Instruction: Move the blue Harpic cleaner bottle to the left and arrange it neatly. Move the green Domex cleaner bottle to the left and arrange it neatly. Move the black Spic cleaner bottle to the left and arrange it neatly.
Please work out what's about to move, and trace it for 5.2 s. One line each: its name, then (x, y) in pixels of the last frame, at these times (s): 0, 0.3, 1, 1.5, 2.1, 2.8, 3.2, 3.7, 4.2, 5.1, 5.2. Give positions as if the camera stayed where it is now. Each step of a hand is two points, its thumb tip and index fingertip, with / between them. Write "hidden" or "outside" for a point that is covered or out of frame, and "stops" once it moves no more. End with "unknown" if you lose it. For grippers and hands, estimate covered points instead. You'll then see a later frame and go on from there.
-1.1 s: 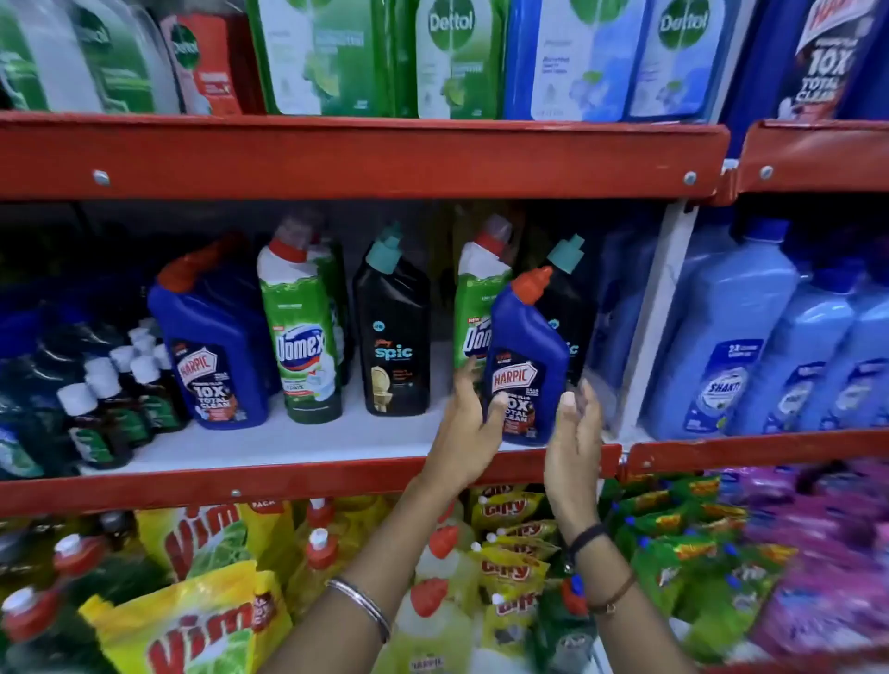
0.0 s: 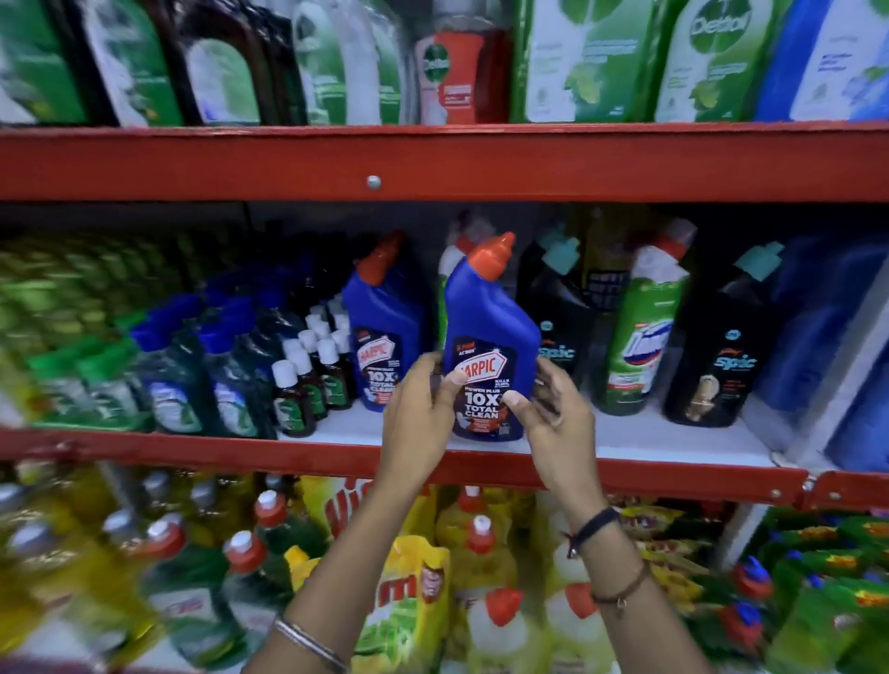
blue Harpic cleaner bottle: (486, 347) (392, 347) (373, 360) stops
green Domex cleaner bottle: (647, 322) (647, 322) (647, 322) (647, 322) (647, 317) (640, 329) (527, 333) (470, 335) stops
left hand: (462, 365)/(455, 354) (368, 367)/(368, 357) (346, 381)/(343, 367) (496, 384)/(508, 375) (630, 386)/(611, 329) (600, 384)/(602, 337) (506, 394)/(489, 343) (447, 403)/(428, 342) (483, 415)/(451, 359) (711, 379)/(692, 356) (704, 377)/(690, 357)
right hand: (508, 392)/(526, 355) (412, 387)/(432, 353) (388, 398)/(407, 372) (583, 378)/(583, 370) (654, 354)/(657, 337) (638, 381)/(655, 355) (533, 386)/(556, 360) (475, 386)/(504, 355) (506, 393)/(514, 369) (728, 385)/(741, 361) (725, 385)/(743, 364)

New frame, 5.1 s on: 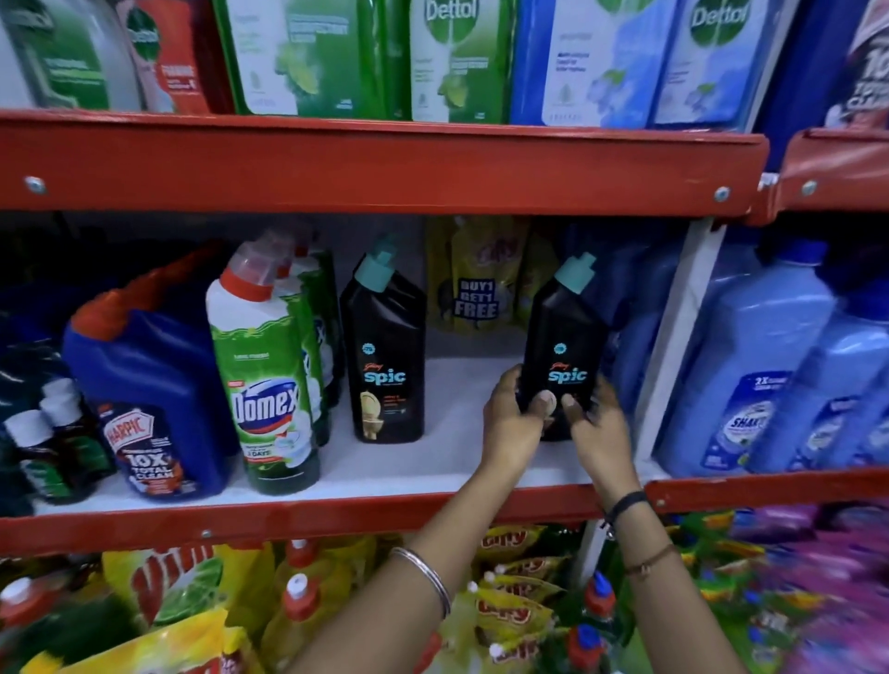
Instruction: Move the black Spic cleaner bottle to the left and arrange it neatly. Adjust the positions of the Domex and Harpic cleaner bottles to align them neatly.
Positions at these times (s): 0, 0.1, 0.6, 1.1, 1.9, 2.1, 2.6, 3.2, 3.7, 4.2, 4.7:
black Spic cleaner bottle: (564, 353) (562, 353) (481, 352) (389, 377) stops
left hand: (547, 395)/(533, 371) (540, 393)/(531, 372) (458, 393)/(444, 365) (360, 423)/(352, 392) (347, 458)/(324, 386) (344, 462)/(323, 388) (222, 467)/(223, 420) (198, 440)/(218, 384) (68, 471)/(85, 429) (31, 446)/(58, 386) (52, 447)/(61, 389)
right hand: (567, 398)/(582, 372) (564, 399)/(583, 375) (485, 403)/(506, 371) (393, 431)/(418, 398) (432, 414)/(409, 404) (425, 416)/(411, 402) (283, 464)/(306, 413) (328, 437)/(301, 415) (162, 484)/(181, 440) (161, 448)/(200, 410) (170, 444)/(198, 412)

